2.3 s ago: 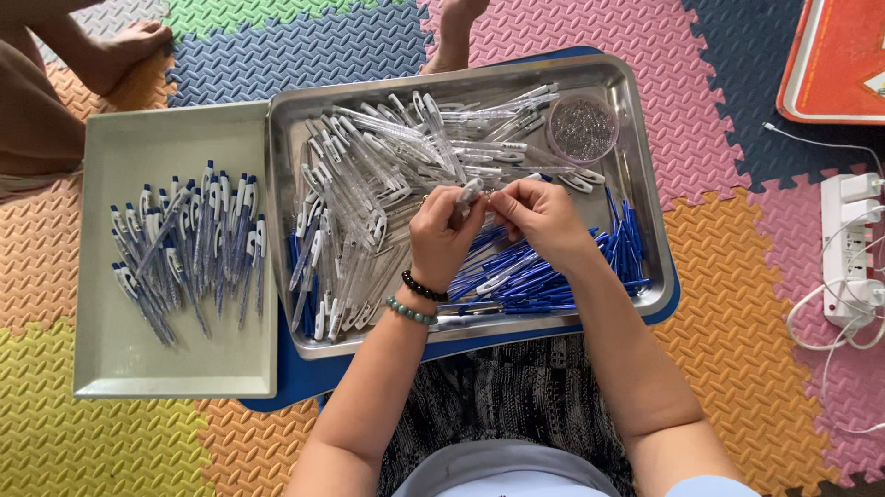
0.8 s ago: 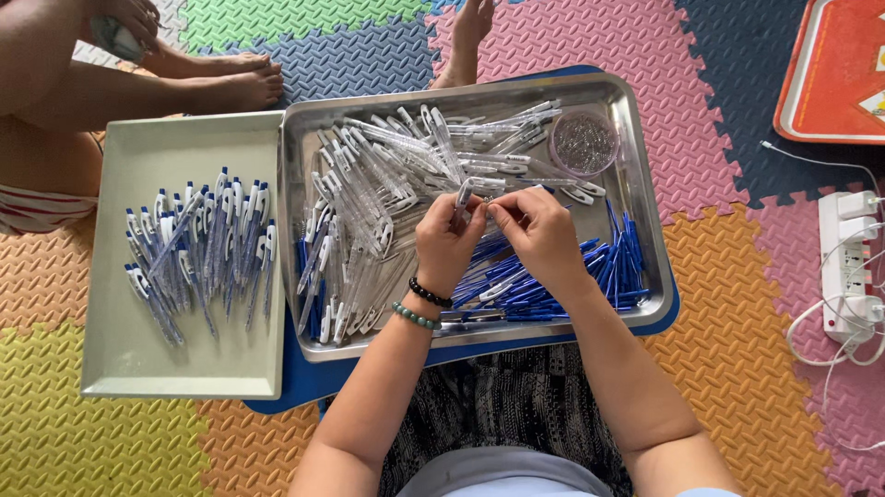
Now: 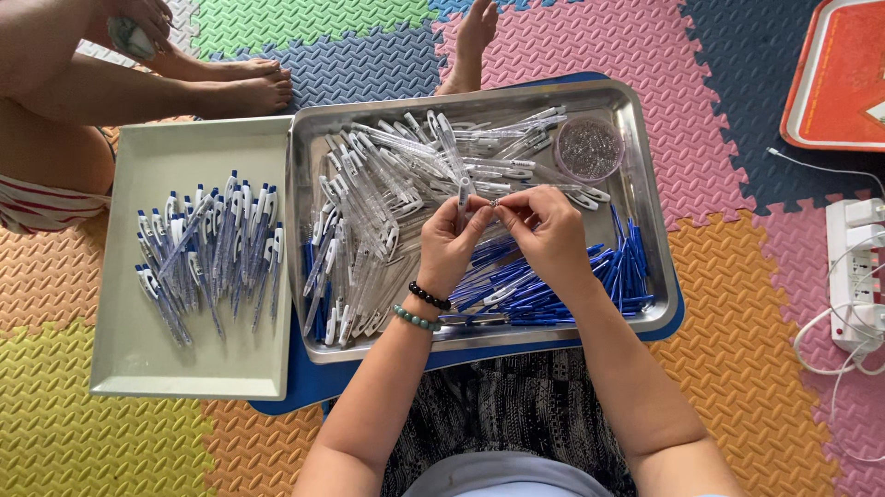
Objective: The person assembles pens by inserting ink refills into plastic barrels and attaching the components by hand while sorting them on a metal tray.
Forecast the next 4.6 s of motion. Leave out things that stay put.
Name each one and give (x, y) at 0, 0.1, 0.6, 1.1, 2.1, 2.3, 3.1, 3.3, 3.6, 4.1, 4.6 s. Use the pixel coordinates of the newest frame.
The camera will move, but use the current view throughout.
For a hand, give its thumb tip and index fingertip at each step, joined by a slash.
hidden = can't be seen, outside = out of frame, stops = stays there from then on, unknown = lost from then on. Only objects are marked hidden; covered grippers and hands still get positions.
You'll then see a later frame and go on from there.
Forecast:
clear pen barrel with white clip: (465, 197) (466, 198) (469, 205) (456, 204) (486, 201) (494, 201) (495, 202) (496, 196) (497, 197) (498, 205) (504, 213)
blue ink refill: hidden hidden hidden hidden hidden hidden hidden hidden hidden (599, 173) (566, 170)
small metal spring: (494, 203) (495, 204) (495, 204) (503, 193) (522, 168) (510, 179) hidden hidden hidden hidden hidden
left hand: (488, 209)/(485, 205) (486, 209)/(487, 206) (493, 208)/(487, 203) (485, 210)/(480, 202) (477, 210)/(487, 195) (483, 213)/(493, 198) (483, 213)/(494, 197) (485, 212)/(495, 196) (486, 214)/(496, 200) (488, 218)/(497, 205) (493, 222)/(503, 208)
right hand: (494, 208)/(500, 206) (497, 207)/(502, 205) (500, 205)/(501, 207) (570, 167)/(576, 161) (520, 179)/(525, 159) (513, 181)/(523, 167) (598, 177)/(596, 167) (615, 217)/(621, 203) (618, 208)/(618, 189) (627, 144)/(643, 128) (596, 144)/(613, 125)

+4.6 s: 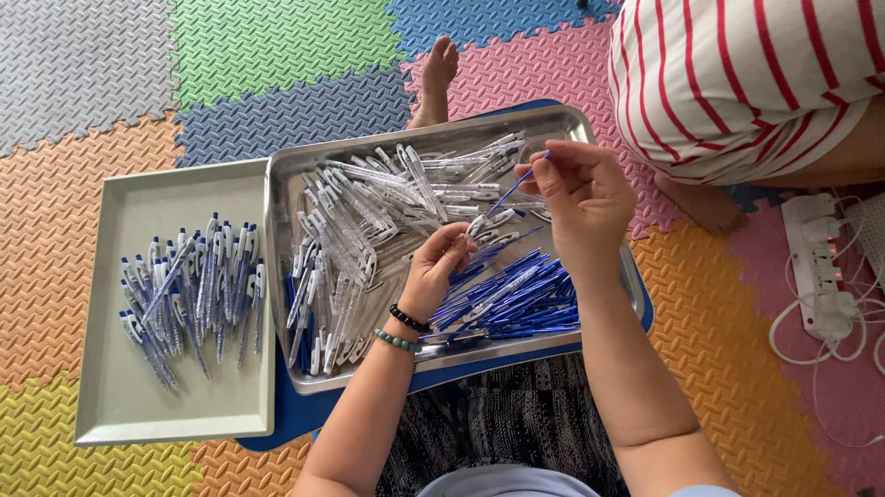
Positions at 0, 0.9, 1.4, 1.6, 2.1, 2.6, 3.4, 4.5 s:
clear pen barrel with white clip: (472, 232) (470, 231) (469, 233) (465, 231) (439, 220) (433, 222) (440, 218) (446, 227)
blue ink refill: (514, 188) (467, 245) (464, 255) (461, 254) hidden hidden hidden hidden
blue pen plunger: hidden hidden hidden hidden hidden hidden (507, 250) (482, 209)
left hand: (462, 241)/(471, 227) (463, 243)/(470, 220) (463, 243)/(470, 220) (460, 241)/(465, 217) (431, 227)/(438, 208) (426, 225)/(436, 207) (441, 228)/(448, 215) (442, 225)/(462, 217)
right hand: (538, 163)/(550, 146) (484, 193)/(494, 182) (480, 198)/(482, 197) (519, 182)/(519, 181) (558, 213)/(559, 206) (548, 218)/(549, 212) (510, 255)/(520, 250) (487, 196)/(490, 190)

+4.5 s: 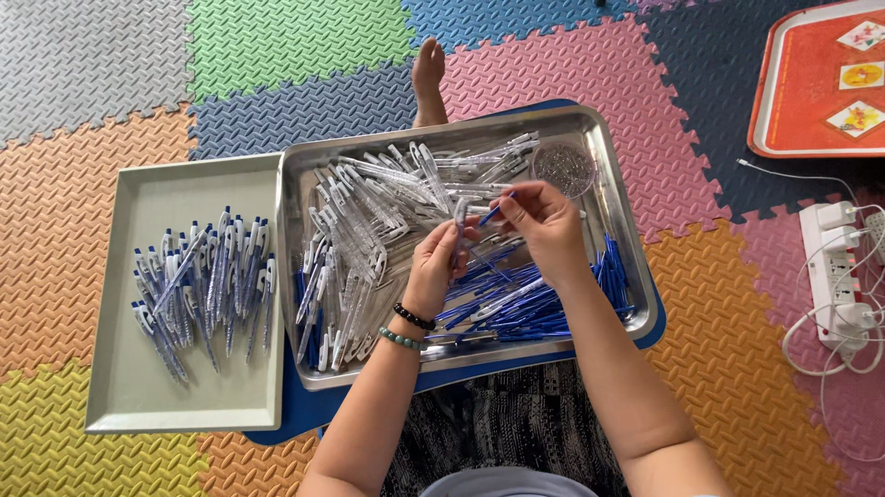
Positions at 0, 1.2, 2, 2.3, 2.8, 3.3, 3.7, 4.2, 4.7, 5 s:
clear pen barrel with white clip: (458, 226) (480, 229) stops
blue pen plunger: (495, 210) (496, 194) (491, 190) (491, 191) (486, 193) (485, 202) stops
left hand: (454, 225)/(474, 217) (471, 238)/(481, 221) (471, 236)/(480, 220) (470, 236)/(480, 221) (470, 238)/(480, 223) (472, 244)/(481, 225) stops
right hand: (501, 197)/(503, 191) (493, 189)/(500, 179) (488, 183)/(490, 174) (485, 186)/(492, 177) (481, 192)/(488, 182) (486, 193)/(488, 196) (480, 199)/(484, 201) (482, 197)/(490, 203) (485, 197)/(488, 199) (489, 195)/(490, 198)

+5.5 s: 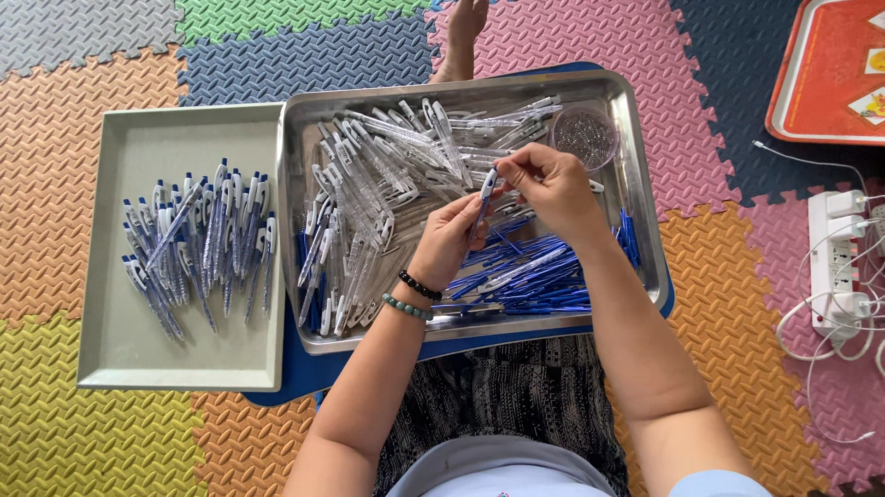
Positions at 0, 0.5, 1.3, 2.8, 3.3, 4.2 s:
clear pen barrel with white clip: (485, 195) (487, 193) (215, 189) hidden hidden hidden
clear pen barrel with white clip: hidden hidden (543, 177) (446, 225) (464, 188) (474, 199)
blue pen plunger: (494, 168) (497, 164) (223, 160) hidden hidden hidden
small metal spring: hidden hidden hidden hidden (550, 122) (493, 165)
left hand: (479, 200)/(493, 188) (479, 199)/(493, 188) (233, 223)/(212, 197) (453, 233)/(457, 214) (451, 167)/(450, 136) (471, 191)/(483, 175)
right hand: (500, 165)/(500, 172) (507, 156)/(502, 155) (570, 178)/(569, 177) (579, 143)/(587, 141) (548, 131)/(551, 117) (495, 160)/(502, 152)

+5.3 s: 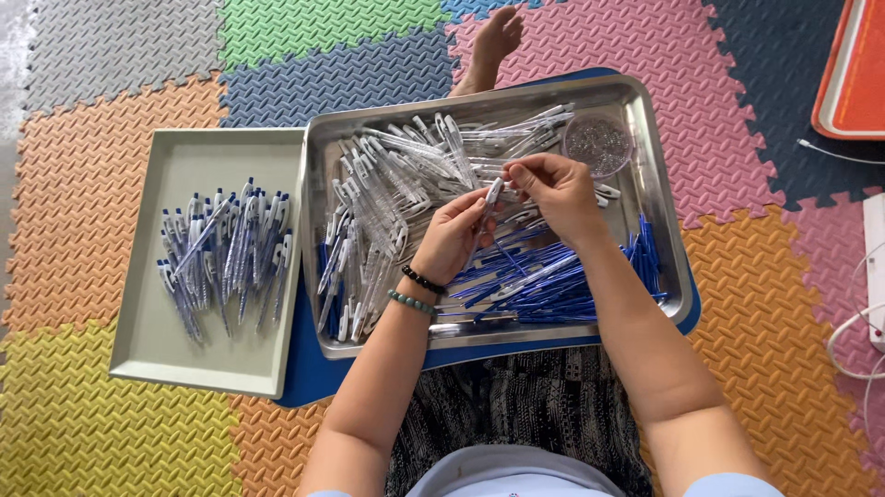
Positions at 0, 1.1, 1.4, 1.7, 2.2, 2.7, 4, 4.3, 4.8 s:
clear pen barrel with white clip: (489, 203) (289, 294) (296, 290) (294, 290) (404, 227) (474, 220) (488, 232) (483, 231) (478, 228)
blue ink refill: hidden hidden hidden hidden hidden (570, 184) (494, 189) (480, 252) (478, 251)
left hand: (484, 203)/(495, 187) (300, 303)/(288, 288) (305, 292)/(309, 299) (303, 291)/(298, 279) (398, 236)/(405, 211) (468, 211)/(473, 186) (487, 231)/(494, 202) (481, 227)/(486, 199) (473, 221)/(476, 180)
right hand: (509, 166)/(508, 165) (656, 192)/(675, 169) (652, 216)/(666, 188) (652, 213)/(670, 186) (514, 258)/(523, 253) (595, 171)/(594, 173) (492, 172)/(499, 159) (511, 194)/(513, 191) (524, 225)/(524, 220)

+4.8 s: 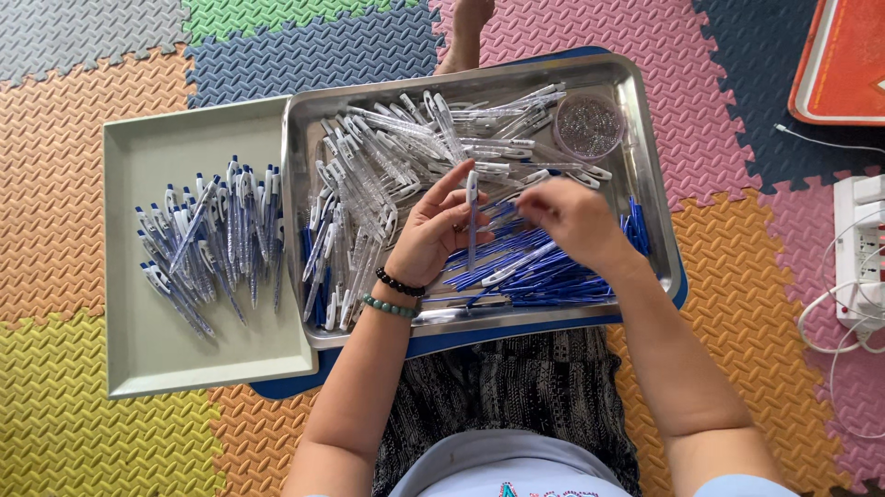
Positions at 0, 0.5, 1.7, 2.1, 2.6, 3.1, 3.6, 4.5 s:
blue pen plunger: (517, 202) (507, 190) (510, 171) (505, 170) (501, 170) (504, 170) (500, 171) (490, 179)
left hand: (468, 207)/(470, 164) (485, 226)/(492, 192) (477, 225)/(489, 190) (479, 225)/(489, 190) (483, 224)/(490, 189) (485, 225)/(492, 191) (482, 222)/(490, 190) (478, 216)/(486, 188)
right hand: (519, 211)/(518, 206) (506, 201)/(511, 182) (498, 164)/(507, 159) (496, 172)/(510, 148) (496, 169)/(500, 152) (496, 166)/(503, 153) (496, 167)/(494, 155) (489, 174)/(490, 180)

